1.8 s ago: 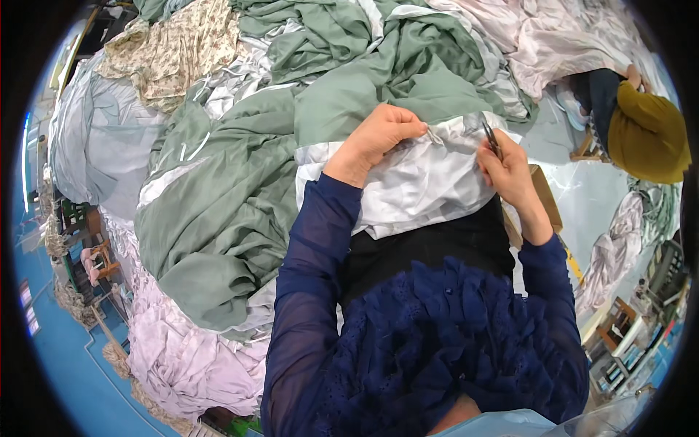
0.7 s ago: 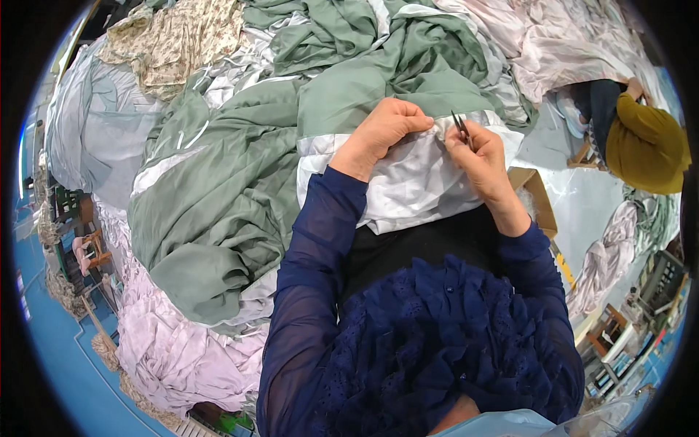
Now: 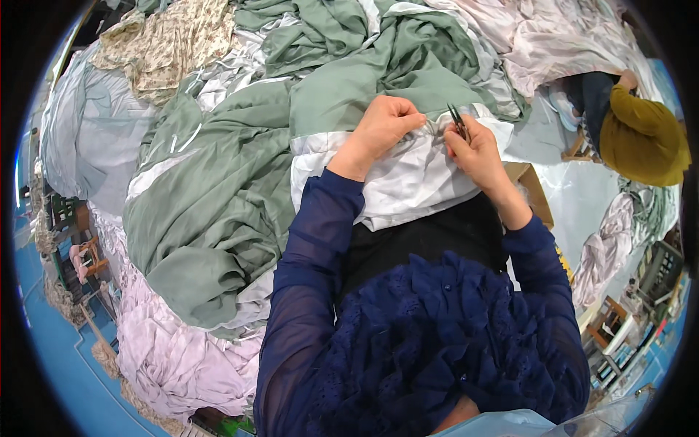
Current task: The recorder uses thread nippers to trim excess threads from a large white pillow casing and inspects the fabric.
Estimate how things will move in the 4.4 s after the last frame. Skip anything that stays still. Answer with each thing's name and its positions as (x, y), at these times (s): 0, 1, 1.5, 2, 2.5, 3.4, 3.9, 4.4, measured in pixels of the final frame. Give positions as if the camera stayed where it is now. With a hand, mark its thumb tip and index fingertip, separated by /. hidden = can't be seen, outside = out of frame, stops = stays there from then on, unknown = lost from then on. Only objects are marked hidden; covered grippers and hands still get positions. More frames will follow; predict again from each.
black thread nippers: (459, 125) (450, 126) (500, 127) (474, 191) hidden hidden hidden (478, 159)
white and green fabric casing: (413, 158) (417, 171) (416, 129) (411, 136) (414, 140) (414, 144) (415, 146) (420, 146)
left hand: (421, 120)/(417, 129) (428, 130)/(419, 134) (450, 151)/(443, 160) (439, 148)/(441, 156) (428, 159)/(430, 166) (431, 169)/(434, 175) stops
right hand: (444, 135)/(446, 136) (435, 135)/(438, 140) (475, 133)/(470, 137) (452, 178)/(451, 175) (456, 166)/(439, 180) (449, 169)/(440, 186) (450, 167)/(441, 184) (468, 167)/(457, 158)

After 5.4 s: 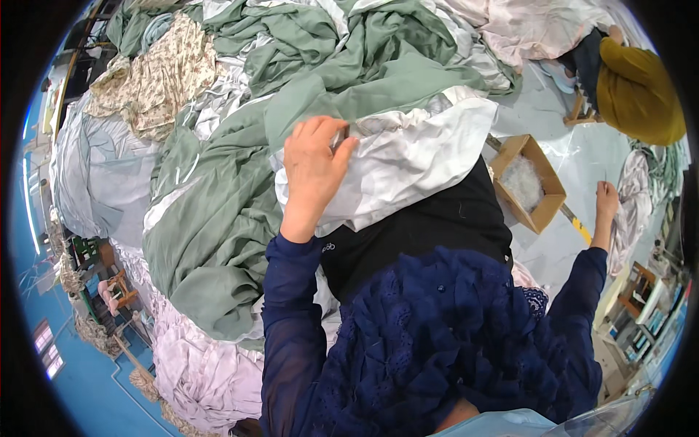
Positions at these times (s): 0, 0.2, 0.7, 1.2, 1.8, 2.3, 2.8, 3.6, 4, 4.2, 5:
black thread nippers: hidden hidden hidden (464, 90) (461, 83) (410, 109) (403, 114) (400, 117) (396, 119) (395, 120) (427, 100)
white and green fabric casing: (393, 142) (391, 141) (390, 140) (388, 136) (389, 134) (381, 146) (378, 147) (379, 148) (379, 150) (380, 150) (388, 144)
left hand: (352, 143)/(343, 130) (353, 151)/(346, 138) (338, 145)/(335, 144) (337, 151)/(322, 154) (368, 120)/(358, 124) (374, 124)/(375, 128) (379, 118)/(384, 120) stops
right hand: (596, 177)/(599, 177) (587, 167)/(593, 164) (451, 104)/(446, 88) (454, 97)/(460, 92) (453, 87)/(455, 76) (406, 120)/(401, 103) (407, 122)/(399, 105) (405, 126)/(396, 107) (404, 128)/(394, 108) (403, 128)/(393, 110) (419, 104)/(414, 89)

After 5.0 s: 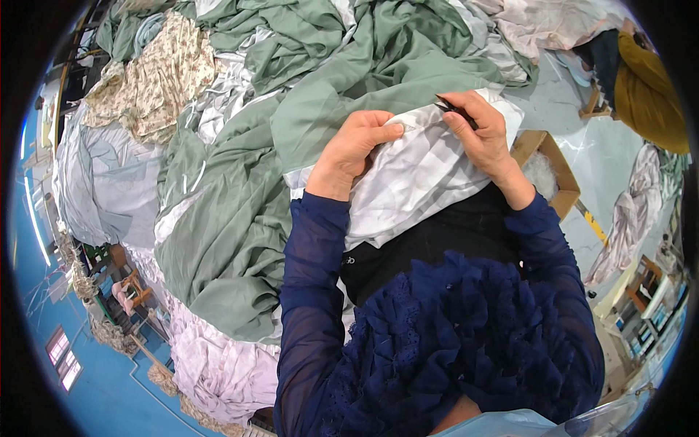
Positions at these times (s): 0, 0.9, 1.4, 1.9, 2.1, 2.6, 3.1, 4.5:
black thread nippers: (457, 110) (460, 98) (463, 103) (495, 81) (507, 83) hidden hidden (372, 96)
white and green fabric casing: (413, 155) (378, 161) (375, 162) (378, 151) (381, 149) (381, 149) (367, 155) (347, 160)
left hand: (401, 128)/(408, 129) (308, 165)/(312, 151) (300, 184)/(297, 178) (289, 172)/(287, 178) (290, 165)/(287, 171) (288, 178)/(280, 183) (259, 179)/(260, 187) (297, 149)/(300, 158)
right hand: (448, 115)/(443, 98) (456, 101)/(453, 88) (458, 107)/(455, 89) (480, 84)/(487, 86) (491, 80)/(495, 83) (504, 79)/(505, 79) (518, 80)/(516, 78) (357, 117)/(358, 118)

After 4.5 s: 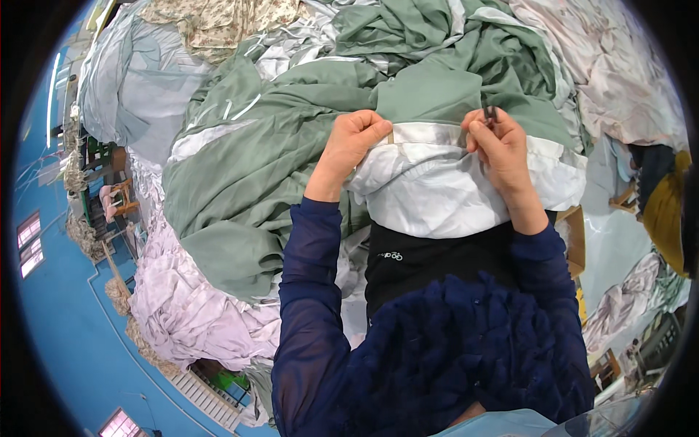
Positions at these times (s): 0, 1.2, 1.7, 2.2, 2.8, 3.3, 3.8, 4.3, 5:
black thread nippers: (490, 115) (486, 130) (490, 133) (482, 141) (464, 144) (472, 137) (469, 141) (448, 136) (459, 121)
white and green fabric casing: (437, 158) (440, 159) (460, 169) (456, 169) (455, 168) (441, 157) (436, 155) (421, 152) (434, 154)
left hand: (388, 124)/(386, 134) (399, 120)/(395, 130) (449, 137)/(448, 124) (440, 133)/(439, 135) (447, 138)/(441, 140) (404, 129)/(401, 131) (413, 126)/(404, 125) (391, 118)/(390, 123) (416, 128)/(413, 129)
right hand: (468, 125)/(468, 127) (471, 135)/(472, 135) (473, 133)/(477, 137) (472, 143)/(473, 126) (468, 152)/(468, 134) (471, 146)/(474, 127) (466, 148)/(469, 129) (446, 143)/(445, 124) (445, 128)/(452, 112)

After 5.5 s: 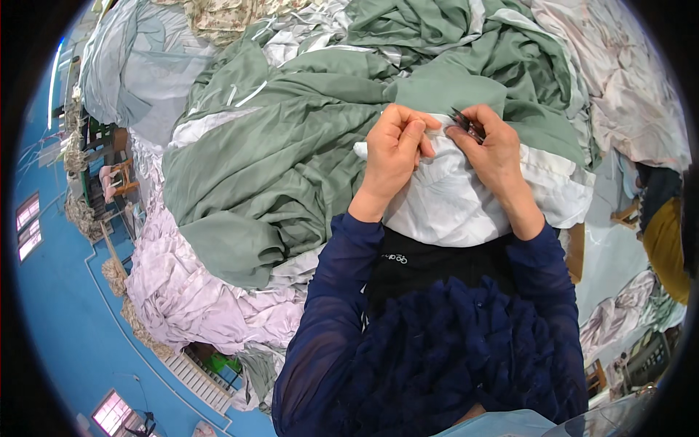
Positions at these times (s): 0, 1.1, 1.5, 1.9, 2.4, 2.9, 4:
left hand: (421, 123)/(419, 128) (427, 138)/(416, 129) (418, 129)/(410, 127) (414, 130)/(410, 132) (417, 129)/(412, 130) (388, 137)/(381, 132) (404, 125)/(402, 127)

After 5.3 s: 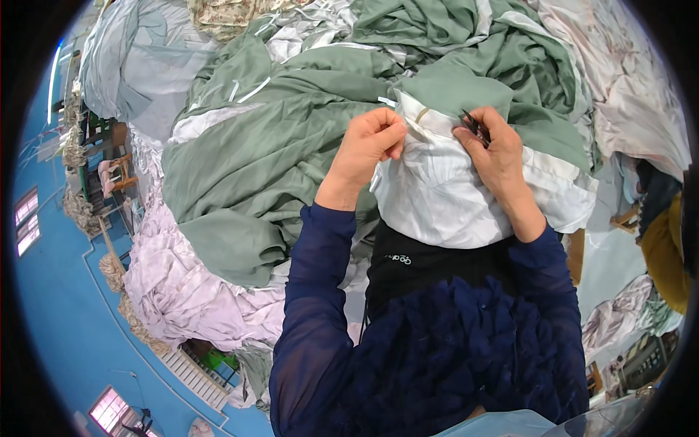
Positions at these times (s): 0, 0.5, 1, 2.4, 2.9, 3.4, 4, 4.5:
left hand: (407, 127)/(406, 132) (390, 108)/(393, 113) (415, 128)/(410, 133) (409, 120)/(407, 122) (396, 119)/(394, 125) (434, 132)/(426, 127) (424, 129)/(414, 126) (428, 143)/(420, 143)

